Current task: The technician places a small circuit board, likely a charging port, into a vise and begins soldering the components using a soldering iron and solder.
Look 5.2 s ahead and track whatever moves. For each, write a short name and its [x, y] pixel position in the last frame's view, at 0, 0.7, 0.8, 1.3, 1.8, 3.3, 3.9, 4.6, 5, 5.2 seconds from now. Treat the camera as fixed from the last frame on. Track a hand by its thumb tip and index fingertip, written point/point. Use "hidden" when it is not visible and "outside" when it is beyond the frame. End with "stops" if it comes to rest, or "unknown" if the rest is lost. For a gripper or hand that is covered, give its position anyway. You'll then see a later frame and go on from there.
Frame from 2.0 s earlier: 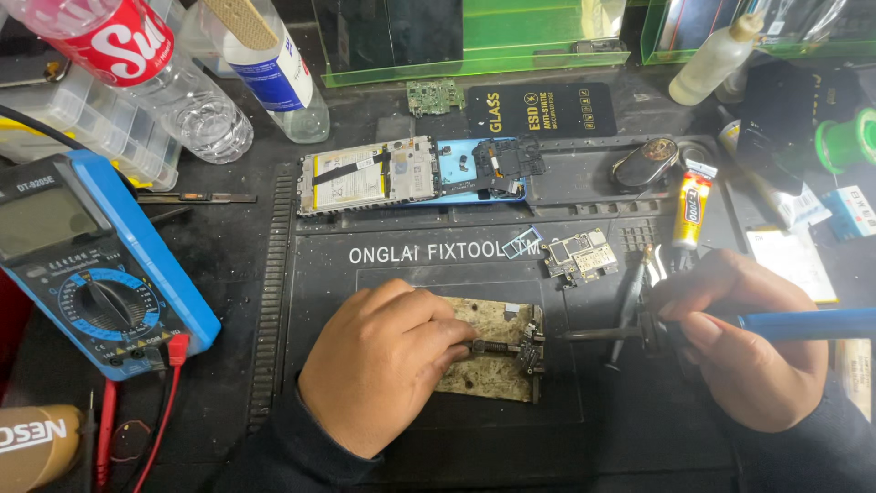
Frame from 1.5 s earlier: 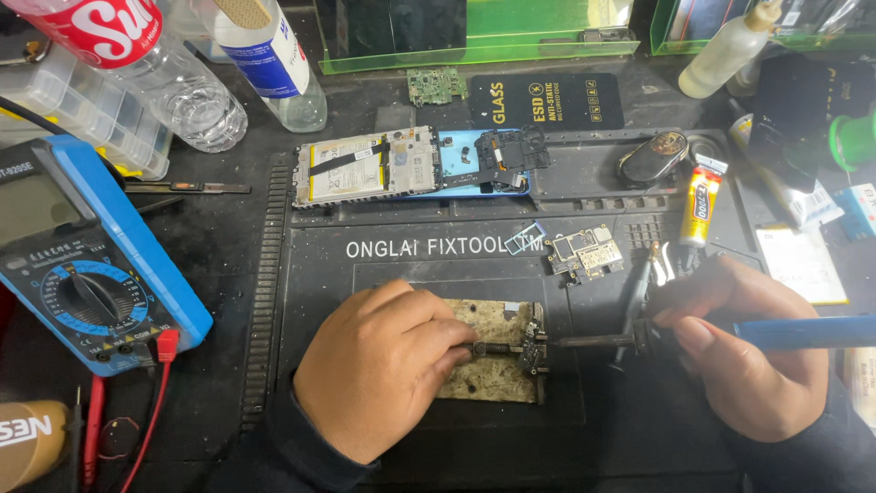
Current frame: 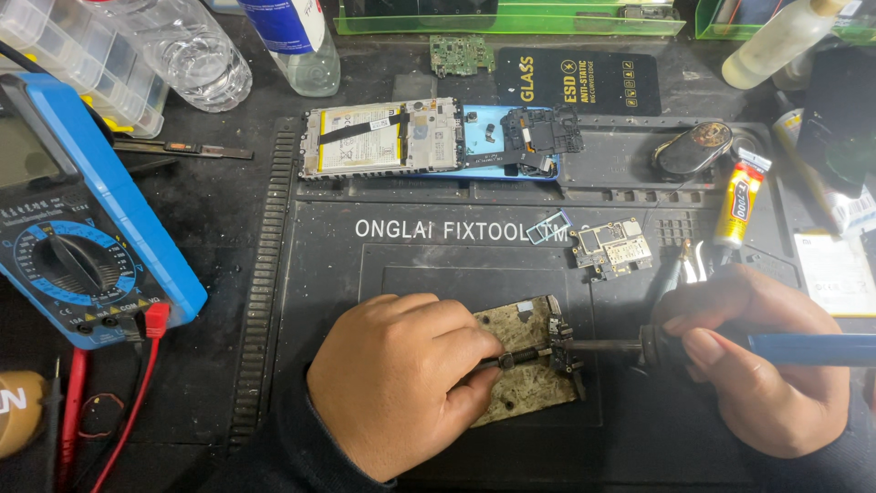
blue-handled soldering iron: [732, 348] [736, 348] [744, 354] [771, 467] outside outside outside outside stops
worn metal vise with small circuit board: [517, 360] [519, 359] [517, 360] [540, 390] [526, 394] [562, 382] stops
left hand: [490, 364]/[484, 362] [490, 365]/[479, 364] [491, 367]/[484, 362] [530, 397]/[497, 406] [475, 455]/[559, 276] [474, 431]/[495, 283] [479, 418]/[511, 299] stops
right hand: [699, 338]/[682, 334] [704, 336]/[683, 332] [714, 341]/[694, 334] [699, 417]/[729, 391] outside/[744, 472] outside/[621, 470] [590, 468]/[599, 453] [584, 473]/[597, 456] stops

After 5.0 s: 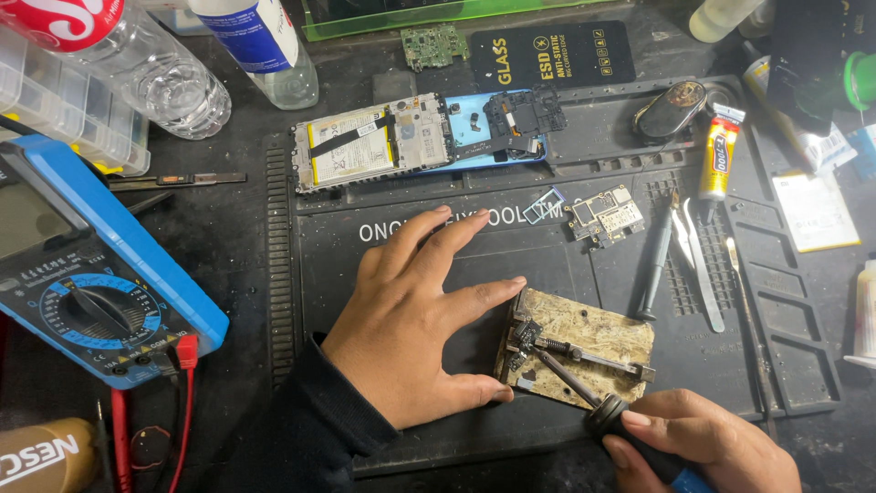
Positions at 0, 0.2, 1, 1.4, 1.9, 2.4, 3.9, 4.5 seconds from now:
blue-handled soldering iron: [673, 471] [673, 472] [673, 474] [673, 473] [671, 472] [671, 473] outside outside
worn metal vise with small circuit board: [578, 351] [577, 351] [579, 351] [578, 351] [578, 351] [578, 351] [545, 328] [545, 328]
left hand: [507, 400]/[519, 288] [507, 400]/[519, 287] [507, 402]/[519, 287] [507, 401]/[517, 286] [503, 398]/[518, 289] [503, 398]/[518, 289] [514, 453]/[508, 264] [725, 156]/[665, 154]
right hand: [608, 432]/[620, 418] [608, 432]/[619, 418] [607, 434]/[621, 420] [610, 431]/[618, 418] [609, 433]/[617, 414] [608, 434]/[618, 420] outside outside

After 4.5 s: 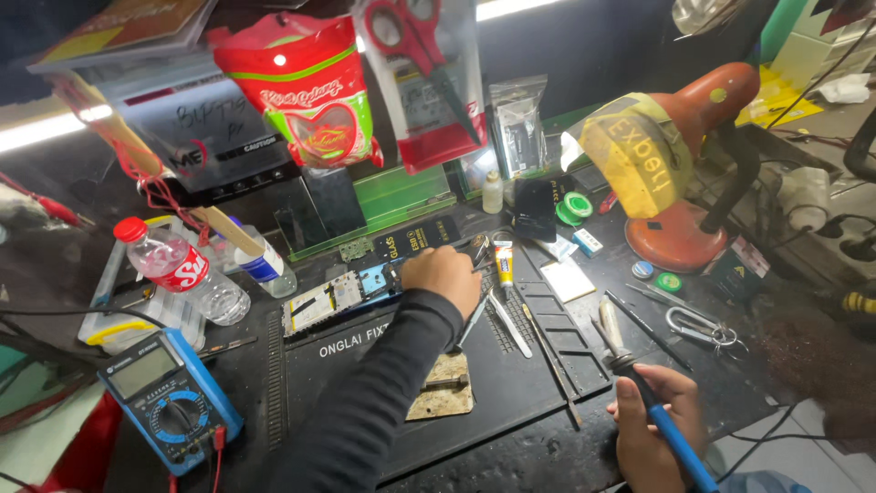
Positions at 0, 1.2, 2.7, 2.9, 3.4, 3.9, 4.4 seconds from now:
blue-handled soldering iron: [654, 408] [652, 410] [708, 428] [699, 425] [770, 459] outside [612, 429]
worn metal vise with small circuit board: [441, 386] [441, 386] [433, 392] [434, 392] [430, 394] [420, 396] [377, 370]
left hand: [479, 269]/[463, 276] [467, 316]/[460, 285] [404, 418]/[388, 372] [408, 420]/[405, 377] [405, 432]/[399, 354] [412, 435]/[375, 369] [362, 416]/[306, 380]
right hand: [623, 377]/[640, 370] [624, 384]/[638, 373] [698, 404]/[693, 397] [700, 400]/[686, 395] [757, 434]/[758, 424] [793, 466]/[823, 460] [562, 431]/[582, 404]

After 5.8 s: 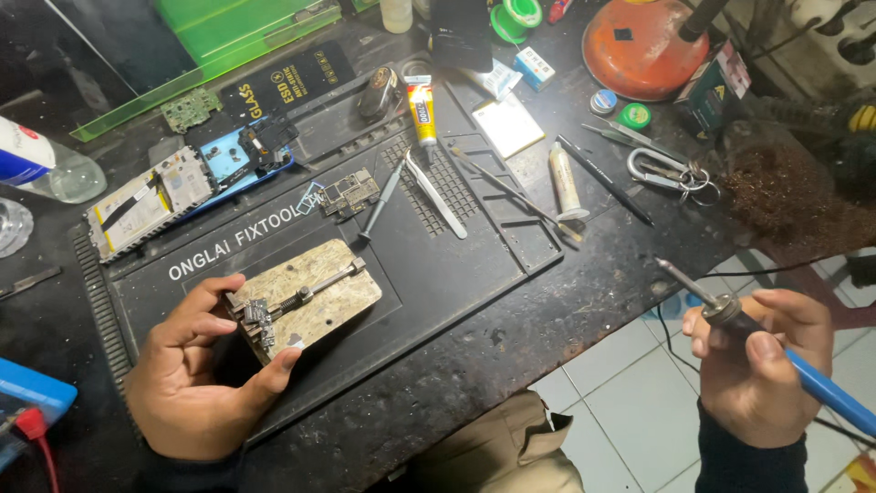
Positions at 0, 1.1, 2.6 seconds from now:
blue-handled soldering iron: [780, 353] [700, 282] [674, 263]
worn metal vise with small circuit board: [304, 297] [326, 296] [330, 294]
left hand: [295, 352]/[227, 326] [314, 358]/[258, 301] [313, 360]/[267, 300]
right hand: [751, 340]/[761, 298] [681, 285]/[668, 274] [650, 256]/[634, 250]

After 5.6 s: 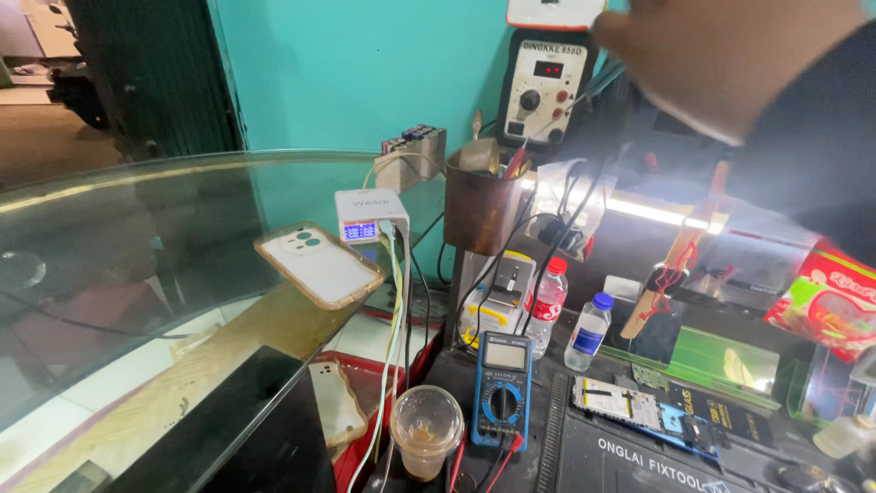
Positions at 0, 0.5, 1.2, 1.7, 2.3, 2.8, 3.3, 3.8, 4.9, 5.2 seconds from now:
right hand: [672, 76]/[653, 76] outside outside outside outside outside outside outside outside outside

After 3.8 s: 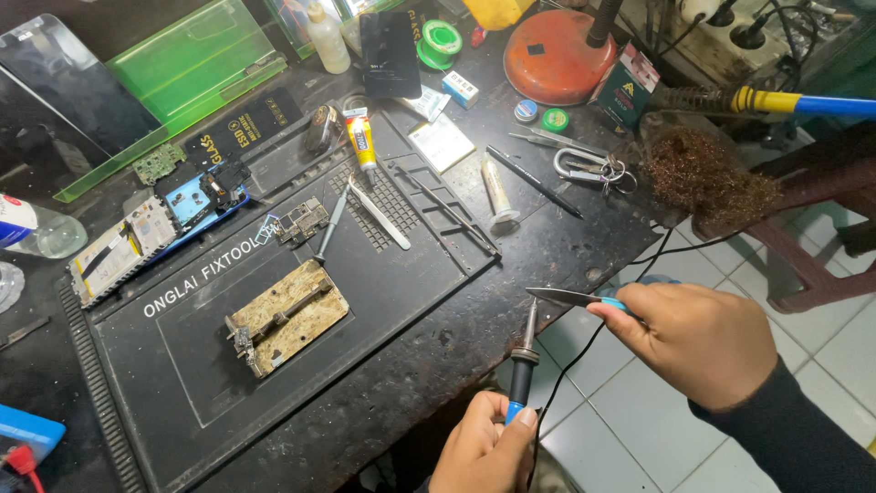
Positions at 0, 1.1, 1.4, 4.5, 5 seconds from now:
blue-handled soldering iron: [516, 404] [530, 406] [529, 404] hidden [424, 308]
left hand: [529, 412]/[519, 428] [542, 423]/[531, 435] [531, 414]/[534, 436] unknown
right hand: [604, 306]/[650, 330] [618, 313]/[661, 338] [620, 313]/[663, 340] unknown

